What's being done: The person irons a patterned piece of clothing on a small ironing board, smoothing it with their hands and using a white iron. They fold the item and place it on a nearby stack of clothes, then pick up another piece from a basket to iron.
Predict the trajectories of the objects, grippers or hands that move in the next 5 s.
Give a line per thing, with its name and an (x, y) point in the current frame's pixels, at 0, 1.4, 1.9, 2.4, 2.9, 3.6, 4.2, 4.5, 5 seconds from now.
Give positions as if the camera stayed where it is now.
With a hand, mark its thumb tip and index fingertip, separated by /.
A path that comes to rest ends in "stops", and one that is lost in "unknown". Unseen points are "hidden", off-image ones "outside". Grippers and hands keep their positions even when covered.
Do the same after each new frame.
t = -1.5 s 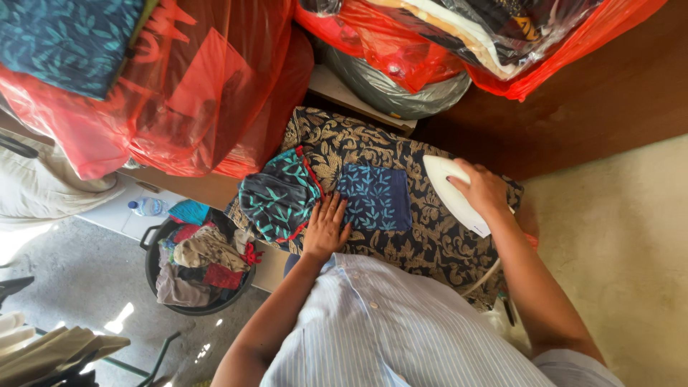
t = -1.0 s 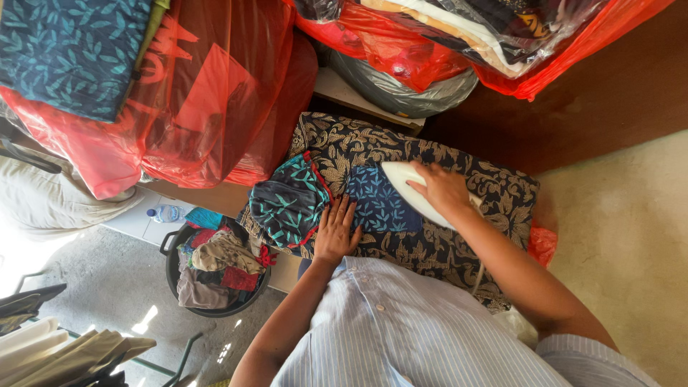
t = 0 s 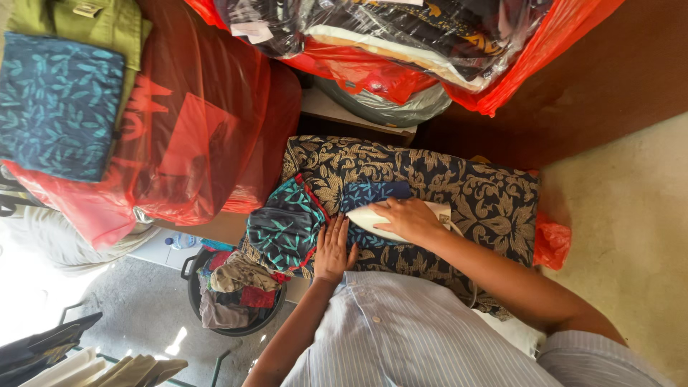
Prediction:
white iron: (396, 219) (502, 192) stops
folded blue leaf-print cloth: (374, 209) (375, 216) (331, 263) (253, 199) (39, 171) (25, 155) (60, 153) (66, 149) (67, 127)
left hand: (355, 242)/(344, 217) (355, 264)/(354, 246) (317, 244)/(348, 252) (218, 229)/(238, 213) (5, 194)/(22, 168) (12, 188)/outside (59, 142)/(42, 118) (60, 142)/(38, 115) (141, 258)/(136, 237)
right hand: (374, 225)/(370, 202) (398, 250)/(393, 238) (348, 254)/(347, 248) (284, 208)/(277, 193) (77, 170)/(69, 130) (71, 134)/(58, 74) (65, 152)/(39, 116) (98, 154)/(88, 105) (326, 218)/(344, 196)

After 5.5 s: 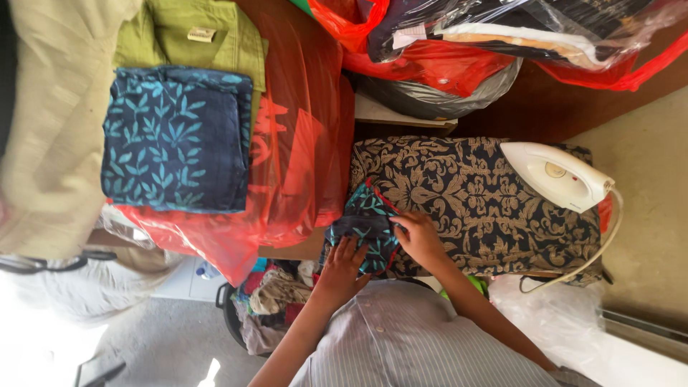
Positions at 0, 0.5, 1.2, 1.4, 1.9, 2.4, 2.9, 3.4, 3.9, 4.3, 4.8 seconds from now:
long navy cloth with teal leaves: (363, 231) (371, 222) (371, 222) (371, 222) (368, 219) (475, 214) (448, 207) (444, 217) (540, 206) (515, 216) (476, 241)
teal leaf-print cloth with red backing: (368, 198) (368, 198) (368, 198) (368, 198) (368, 198) (368, 198) (368, 198) (368, 198) (358, 210) (370, 195) (325, 256)
left hand: (370, 275)/(365, 244) (397, 254)/(380, 229) (404, 264)/(389, 241) (392, 255)/(387, 242) (380, 238)/(377, 236) (436, 227)/(428, 223) (404, 218)/(397, 211) (408, 224)/(404, 214) (404, 236)/(394, 222) (378, 230)/(369, 225) (358, 322)/(353, 319)
right hand: (395, 227)/(393, 216) (419, 233)/(420, 206) (425, 225)/(424, 199) (427, 225)/(425, 198) (436, 231)/(432, 204) (473, 224)/(453, 187) (480, 190)/(477, 176) (442, 199)/(441, 196) (546, 181)/(534, 179) (514, 178)/(510, 175) (463, 202)/(456, 198)

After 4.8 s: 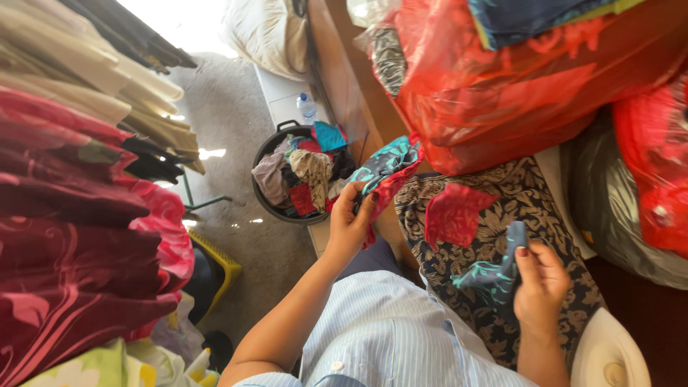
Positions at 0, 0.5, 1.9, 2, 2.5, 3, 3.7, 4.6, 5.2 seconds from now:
white iron: (608, 355) (608, 355) (608, 355) (608, 355) (608, 355) (608, 355) (608, 355) (598, 382) (502, 297)
long navy cloth with teal leaves: (497, 274) (433, 224) (307, 68) (335, 75) (506, 175) (626, 279) (558, 296) (546, 263) (546, 263)
teal leaf-print cloth with red backing: (384, 174) (353, 202) (300, 154) stops
left hand: (374, 196)/(373, 192) (338, 203)/(337, 197) (332, 139)/(339, 122) (348, 144)/(352, 139) (439, 140)/(442, 137) (497, 157)/(496, 159) (451, 230)/(460, 222) (450, 256)/(466, 228) (441, 246)/(455, 221)
right hand: (523, 253)/(522, 246) (456, 218)/(456, 213) (336, 138)/(336, 121) (355, 141)/(360, 123) (455, 284)/(459, 279) (594, 372)/(602, 368) (517, 335)/(519, 327) (612, 386)/outside (503, 304)/(520, 291)

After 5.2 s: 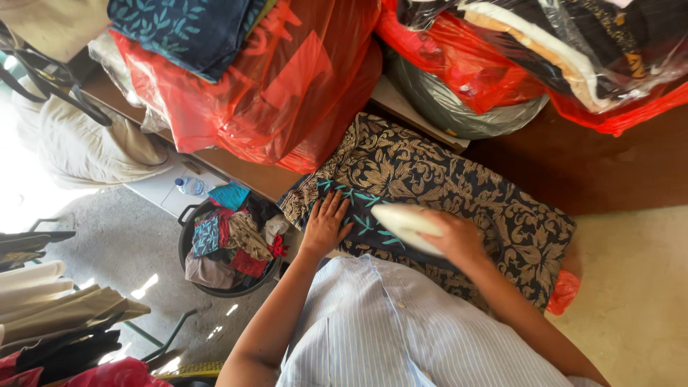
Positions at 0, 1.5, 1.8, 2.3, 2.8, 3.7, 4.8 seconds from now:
white iron: (415, 228) (366, 209) (388, 240) (386, 252) (404, 249) (448, 251) (532, 238)
left hand: (351, 224)/(346, 197) (333, 211)/(338, 181) (334, 212)/(343, 191) (331, 210)/(344, 190) (325, 209)/(337, 189) (369, 228)/(373, 203) (368, 226)/(367, 201)
right hand: (418, 233)/(422, 213) (353, 215)/(357, 190) (385, 247)/(394, 228) (380, 257)/(390, 239) (394, 250)/(408, 232) (442, 256)/(450, 237) (473, 260)/(483, 251)

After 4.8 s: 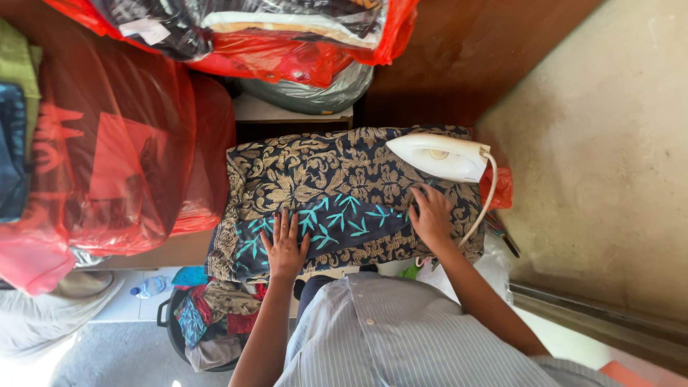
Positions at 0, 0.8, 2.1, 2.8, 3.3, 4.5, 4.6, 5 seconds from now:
long navy cloth with teal leaves: (333, 224) (323, 225) (285, 234) (352, 158) (316, 193) (313, 198) (313, 198) (306, 208)
left hand: (307, 235)/(293, 214) (311, 230)/(295, 207) (342, 235)/(337, 228) (318, 139)/(322, 137) (260, 198)/(259, 199) (265, 261)/(264, 255) (261, 259)/(261, 254) (274, 233)/(270, 222)
right hand: (411, 206)/(414, 194) (409, 199)/(411, 198) (344, 203)/(340, 195) (393, 136)/(393, 125) (313, 243)/(304, 237) (386, 172)/(385, 167) (384, 174)/(386, 165) (319, 193)/(316, 186)

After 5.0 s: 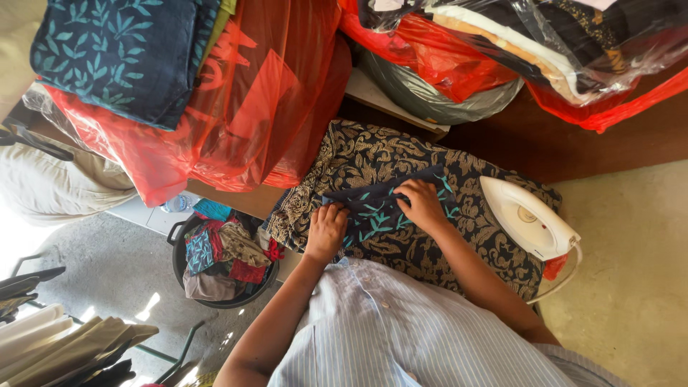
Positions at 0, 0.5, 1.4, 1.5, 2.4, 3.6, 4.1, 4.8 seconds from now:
white iron: (529, 218) (529, 218) (529, 218) (529, 218) (527, 216) (381, 193) (376, 193) (444, 185)
left hand: (345, 220)/(347, 209) (351, 220)/(343, 197) (354, 216)/(346, 194) (353, 216)/(343, 191) (351, 218)/(338, 189) (347, 223)/(326, 190) (351, 222)/(324, 189) (356, 215)/(338, 188)
right hand: (399, 200)/(398, 193) (413, 180)/(413, 174) (364, 213)/(361, 194) (365, 216)/(365, 189) (498, 200)/(522, 178) (368, 204)/(371, 179) (360, 204)/(373, 182) (425, 193)/(439, 177)

